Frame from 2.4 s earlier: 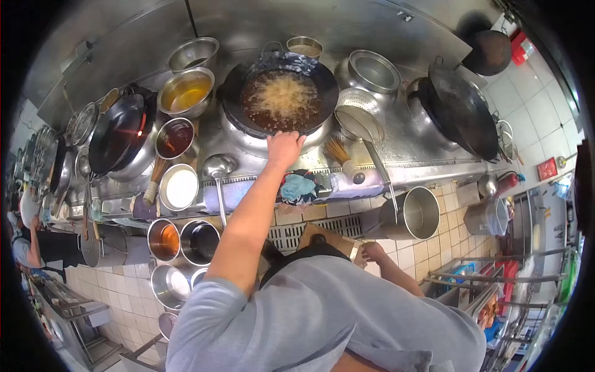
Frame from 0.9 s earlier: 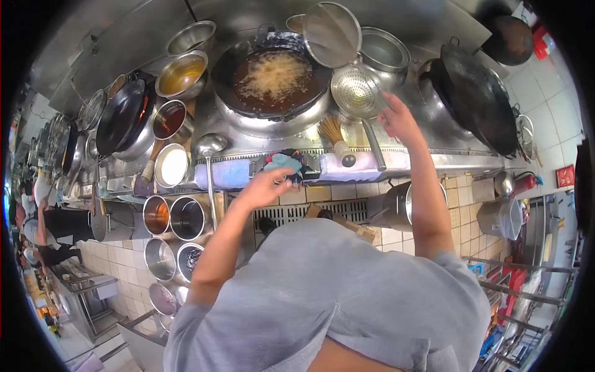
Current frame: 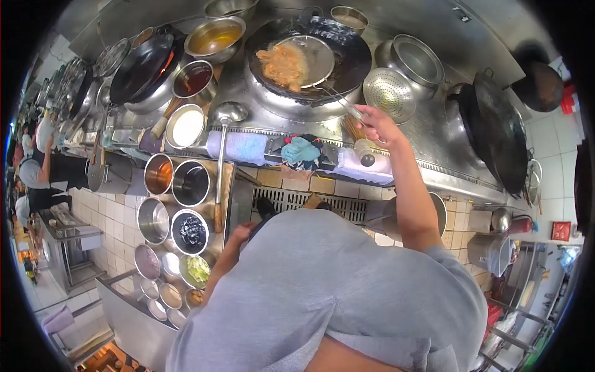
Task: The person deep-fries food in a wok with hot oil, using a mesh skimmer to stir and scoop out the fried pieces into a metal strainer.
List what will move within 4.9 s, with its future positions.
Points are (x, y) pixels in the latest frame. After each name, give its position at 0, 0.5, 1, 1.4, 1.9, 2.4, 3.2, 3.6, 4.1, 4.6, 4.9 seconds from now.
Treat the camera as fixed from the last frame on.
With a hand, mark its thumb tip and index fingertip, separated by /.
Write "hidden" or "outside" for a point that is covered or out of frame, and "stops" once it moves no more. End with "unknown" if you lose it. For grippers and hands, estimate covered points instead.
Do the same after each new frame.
wire mesh skimmer: (305, 61) (336, 56) (346, 50) (340, 49) (360, 45) (333, 66) (363, 37) (301, 41) (356, 23) (301, 51) (308, 46)
batch of golden fried pieces: (282, 66) (310, 71) (312, 71) (313, 71) (300, 67) (300, 67) (300, 67) (298, 70) (298, 57) (282, 60) (290, 66)
right hand: (364, 119)/(355, 108) (399, 131)/(393, 121) (390, 123)/(390, 113) (388, 125)/(384, 115) (377, 134)/(379, 116) (340, 158)/(342, 150) (407, 152)/(406, 138) (365, 117)/(362, 111) (387, 85)/(384, 81) (356, 103)/(350, 103) (383, 118)/(376, 112)

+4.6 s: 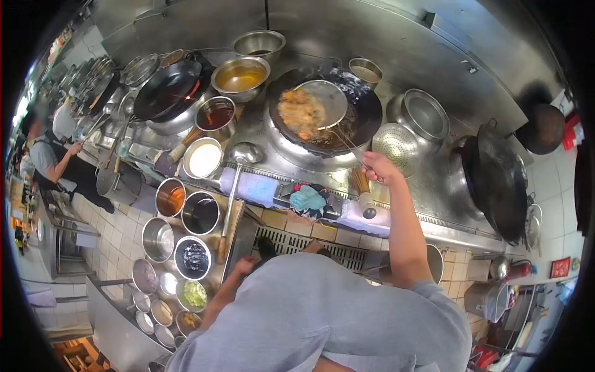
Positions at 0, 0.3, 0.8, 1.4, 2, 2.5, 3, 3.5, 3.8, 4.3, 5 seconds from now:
wire mesh skimmer: (319, 105) (325, 102) (350, 96) (323, 109) (372, 93) (327, 112) (326, 112) (327, 109) (347, 107) (358, 105) (370, 111)
batch of golden fried pieces: (301, 113) (308, 121) (331, 128) (333, 126) (331, 116) (310, 121) (308, 128) (314, 129) (323, 126) (326, 124) (337, 129)
right hand: (364, 160)/(358, 159) (387, 176)/(381, 170) (407, 192)/(404, 179) (385, 184)/(380, 172) (395, 158)/(394, 153) (367, 172)/(361, 166) (380, 188)/(373, 181) (381, 188)/(376, 179) (388, 187)/(384, 178) (393, 185)/(390, 176) (379, 178)/(380, 172)

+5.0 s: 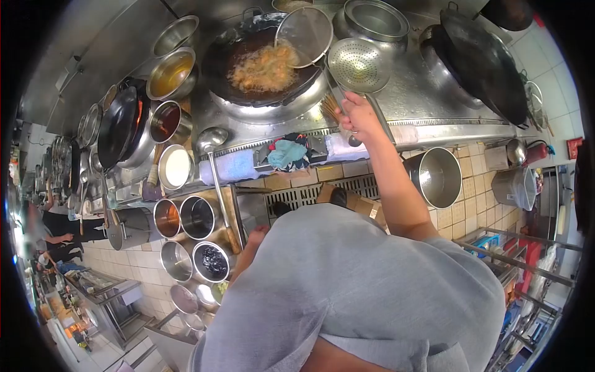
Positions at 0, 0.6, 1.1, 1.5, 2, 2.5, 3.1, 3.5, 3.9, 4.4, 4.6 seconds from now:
wire mesh skimmer: (304, 37) (367, 19) (360, 15) (254, 58) (257, 62) stops
long steel ladle with wooden grip: (212, 139) (212, 139) (210, 140) (179, 114) (223, 6) (372, 61) (368, 58) (377, 55) (368, 59) (406, 45) (434, 40)
single golden fried piece: hidden (345, 28) (366, 73) stops
left hand: (266, 228)/(266, 227) (247, 213)/(246, 209) (231, 220)/(219, 211) (232, 196)/(229, 197) (335, 139)/(336, 123) (297, 196)/(298, 193) (273, 222)/(272, 221) (272, 221)/(270, 217) (271, 218)/(269, 218) (285, 212)/(284, 210) (373, 178)/(373, 181)
right hand: (343, 102)/(342, 94) (404, 110)/(402, 100) (394, 112)/(397, 99) (307, 115)/(302, 97) (332, 169)/(326, 146) (399, 161)/(402, 155) (393, 141)/(393, 136) (395, 140)/(397, 132) (401, 141)/(401, 134) (418, 132)/(422, 131) (438, 135)/(434, 133)

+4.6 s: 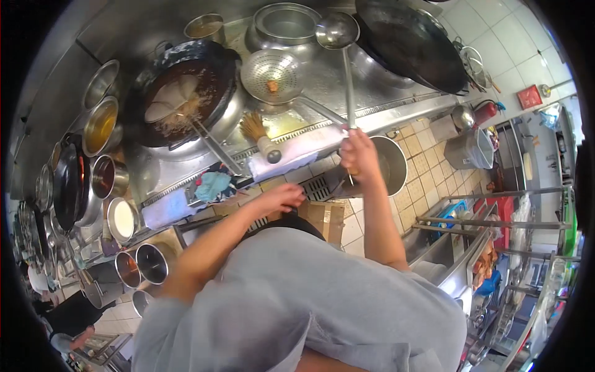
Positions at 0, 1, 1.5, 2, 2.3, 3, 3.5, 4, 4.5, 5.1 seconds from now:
long steel ladle with wooden grip: (337, 32) (275, 46) (273, 62) (287, 62) (323, 39) (350, 65) (220, 34) (122, 33) (139, 184) (142, 185)
single golden fried piece: (272, 86) (281, 89) (283, 89) (282, 87) (278, 73) (358, 71) (225, 39) hidden hidden hidden
left hand: (296, 192)/(298, 195) (297, 130)/(304, 139) (293, 131)/(301, 139) (295, 132)/(300, 139) (304, 137)/(301, 137) (301, 128)/(303, 131) (258, 211)/(260, 218) (232, 274)/(236, 273) (187, 210)/(194, 208) (179, 254)/(164, 246)
right hand: (352, 133)/(347, 132) (344, 144)/(340, 143) (339, 144)/(336, 141) (340, 147)/(340, 143) (355, 145)/(356, 131) (398, 147)/(387, 140) (293, 90)/(291, 86) (222, 134)/(215, 104) (210, 227)/(189, 212) (227, 145)/(218, 122)

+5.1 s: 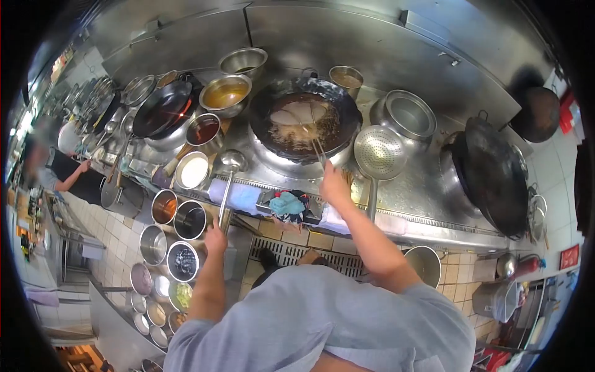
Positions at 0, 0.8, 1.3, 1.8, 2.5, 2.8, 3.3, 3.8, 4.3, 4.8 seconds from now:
wire mesh skimmer: (298, 114) (317, 113) (295, 115) (292, 123) (305, 94) (304, 100) (322, 79) (312, 132) (300, 121) (329, 107)
batch of golden fried pieces: (299, 132) (296, 126) (286, 134) (298, 142) (315, 142) (315, 142) (315, 142) (321, 127) (307, 120) (302, 105)
left hand: (221, 231)/(214, 217) (248, 258)/(250, 252) (245, 275)/(246, 270) (249, 266)/(251, 260) (245, 271)/(246, 267) (246, 269)/(247, 266) (244, 267)/(245, 264) (241, 283)/(242, 282) (253, 266)/(255, 262) (255, 266)/(255, 261)
right hand: (326, 183)/(329, 163) (361, 161)/(356, 159) (357, 177)/(351, 171) (372, 189)/(365, 176) (405, 187)/(397, 167) (403, 189)/(396, 171) (375, 165)/(374, 151) (388, 186)/(382, 170) (327, 216)/(326, 213) (323, 198)/(317, 205)

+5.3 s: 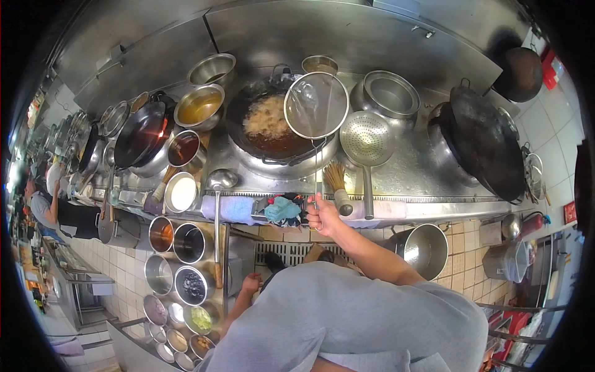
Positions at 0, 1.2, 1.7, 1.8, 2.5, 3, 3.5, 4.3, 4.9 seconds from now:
wire mesh skimmer: (316, 105) (318, 104) (319, 104) (319, 104) (325, 82) (362, 60) (320, 64) (308, 95) (271, 129)
batch of golden fried pieces: (268, 118) (268, 118) (268, 118) (268, 118) (268, 118) (268, 118) (268, 118) (268, 118) (240, 149)
left hand: (261, 277)/(260, 273) (262, 278)/(262, 271) (261, 275)/(260, 270) (261, 275)/(260, 270) (258, 274)/(258, 271) (254, 293)/(254, 290) (252, 272)/(255, 268) (254, 281)/(254, 272) (257, 280)/(259, 275)
right hand: (318, 193)/(311, 202) (322, 194)/(314, 201) (322, 194)/(314, 201) (322, 193)/(314, 201) (348, 164)/(349, 156) (368, 116)/(369, 107) (362, 152)/(361, 137) (346, 147)/(344, 135) (332, 170)/(324, 162)

